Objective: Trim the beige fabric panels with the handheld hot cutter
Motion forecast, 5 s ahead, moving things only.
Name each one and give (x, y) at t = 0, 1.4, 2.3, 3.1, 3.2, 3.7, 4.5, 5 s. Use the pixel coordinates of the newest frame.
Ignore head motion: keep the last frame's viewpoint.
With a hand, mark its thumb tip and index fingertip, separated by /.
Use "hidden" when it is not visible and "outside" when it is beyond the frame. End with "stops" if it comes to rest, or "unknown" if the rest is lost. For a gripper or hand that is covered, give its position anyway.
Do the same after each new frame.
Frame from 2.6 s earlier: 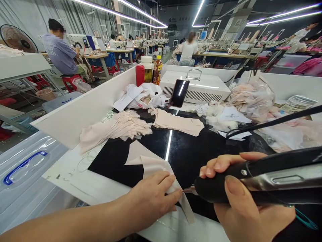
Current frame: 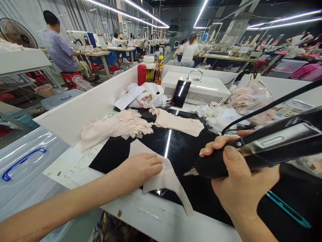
black handheld hot cutter: (262, 149) (261, 159) (258, 161) (243, 145) (242, 144) (238, 142) (245, 155) (244, 156)
beige fabric panel: (160, 175) (157, 163) (156, 163) (156, 164) (155, 164) (156, 167) (159, 170) (159, 170)
left hand: (151, 168)/(162, 171) (167, 171)/(165, 178) (174, 182)/(178, 178) (171, 181)/(178, 178) (171, 181)/(178, 178) (177, 197)/(181, 182) (176, 184)/(178, 180) (176, 186)/(177, 180)
right hand: (217, 142)/(239, 135) (219, 155)/(235, 145) (219, 156)/(235, 146) (204, 141)/(222, 134) (205, 140)/(223, 133) (201, 141)/(218, 134) (211, 151)/(227, 142) (210, 151)/(226, 142)

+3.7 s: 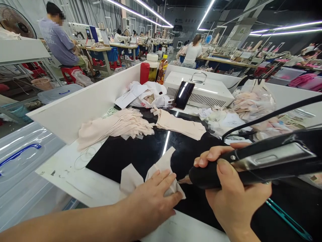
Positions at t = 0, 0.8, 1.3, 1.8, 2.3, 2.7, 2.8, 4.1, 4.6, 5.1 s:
black handheld hot cutter: (259, 161) (270, 181) (269, 181) (265, 177) (261, 171) (267, 178) (266, 177) (261, 179) (260, 176) (253, 165)
beige fabric panel: (155, 175) (158, 178) (158, 178) (159, 182) (158, 184) (163, 201) (158, 209) (158, 203) stops
left hand: (176, 210)/(182, 193) (176, 197)/(178, 191) (177, 198)/(177, 190) (174, 200)/(177, 192) (172, 203)/(177, 194) (175, 203)/(178, 193) (168, 182)/(176, 182) (169, 194)/(173, 183) (168, 196)/(173, 184) (168, 198)/(174, 184)
right hand: (212, 155)/(232, 148) (225, 170)/(243, 159) (225, 170)/(242, 159) (219, 164)/(240, 156) (213, 159)/(235, 153) (221, 165)/(241, 156) (220, 164)/(240, 156) (221, 165)/(241, 156) (221, 164)/(243, 155) (211, 153)/(234, 148)

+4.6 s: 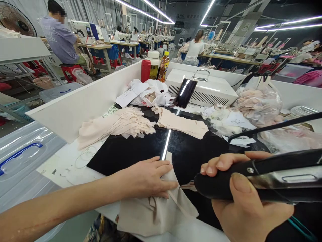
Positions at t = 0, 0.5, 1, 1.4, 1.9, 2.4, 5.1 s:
black handheld hot cutter: (269, 180) (262, 168) (257, 162) (258, 161) (250, 151) (246, 145) outside
beige fabric panel: (158, 204) (158, 205) (158, 205) (157, 205) (157, 205) (157, 204) (201, 179)
right hand: (227, 167)/(249, 158) (216, 155)/(240, 149) (211, 150)/(232, 145) (210, 151)/(231, 146) (205, 144)/(225, 140) (201, 139)/(220, 136) (176, 142)/(168, 148)

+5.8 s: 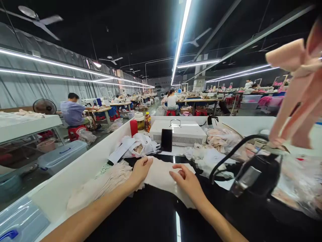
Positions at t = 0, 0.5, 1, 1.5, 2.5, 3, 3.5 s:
beige fabric panel: (164, 176) (168, 172) stops
beige fabric panel: hidden hidden hidden (100, 196) (136, 215) (151, 228) (135, 228)
left hand: (155, 158)/(153, 166) (157, 161)/(154, 158) (124, 160)/(126, 162) (114, 173)/(111, 175) (135, 208)/(133, 217) (151, 214)/(151, 224) (155, 220)/(145, 216)
right hand: (171, 172)/(173, 171) (184, 167)/(181, 162) (171, 177)/(169, 177) (159, 190)/(158, 191) (138, 221)/(134, 214) (158, 218)/(155, 218) unknown

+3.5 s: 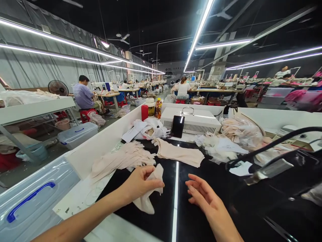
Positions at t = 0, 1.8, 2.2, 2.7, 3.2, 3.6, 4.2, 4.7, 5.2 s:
black handheld hot cutter: (279, 172) (286, 179) (246, 161) (234, 162) (236, 163) stops
beige fabric panel: (150, 190) (176, 225) (175, 225) (174, 225) (173, 224) (171, 220) (169, 219) stops
left hand: (168, 185)/(157, 183) (208, 237)/(200, 223) (216, 241)/(205, 218) (217, 240)/(207, 219) (216, 240)/(207, 219) (211, 231)/(205, 214) (209, 231)/(202, 214) (206, 228)/(201, 213) (205, 231)/(201, 215)

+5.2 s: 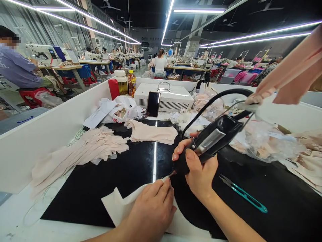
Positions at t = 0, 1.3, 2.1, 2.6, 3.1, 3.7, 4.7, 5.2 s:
black handheld hot cutter: (210, 141) (214, 137) (274, 180) (268, 178) (280, 178) (280, 179) (292, 192) (294, 195)
beige fabric panel: (143, 202) (146, 204) (139, 188) stops
left hand: (176, 202)/(173, 188) (175, 199)/(172, 187) (190, 225)/(190, 212) (186, 222)/(187, 207) (188, 222)/(186, 206) (187, 222)/(185, 206) (186, 222)/(187, 206) (179, 208)/(181, 210)
right hand: (185, 146)/(192, 138) (183, 146)/(196, 135) (227, 183)/(238, 161) (226, 183)/(236, 162) (233, 182)/(242, 160) (230, 182)/(242, 161) (235, 190)/(245, 171) (240, 188)/(251, 171)

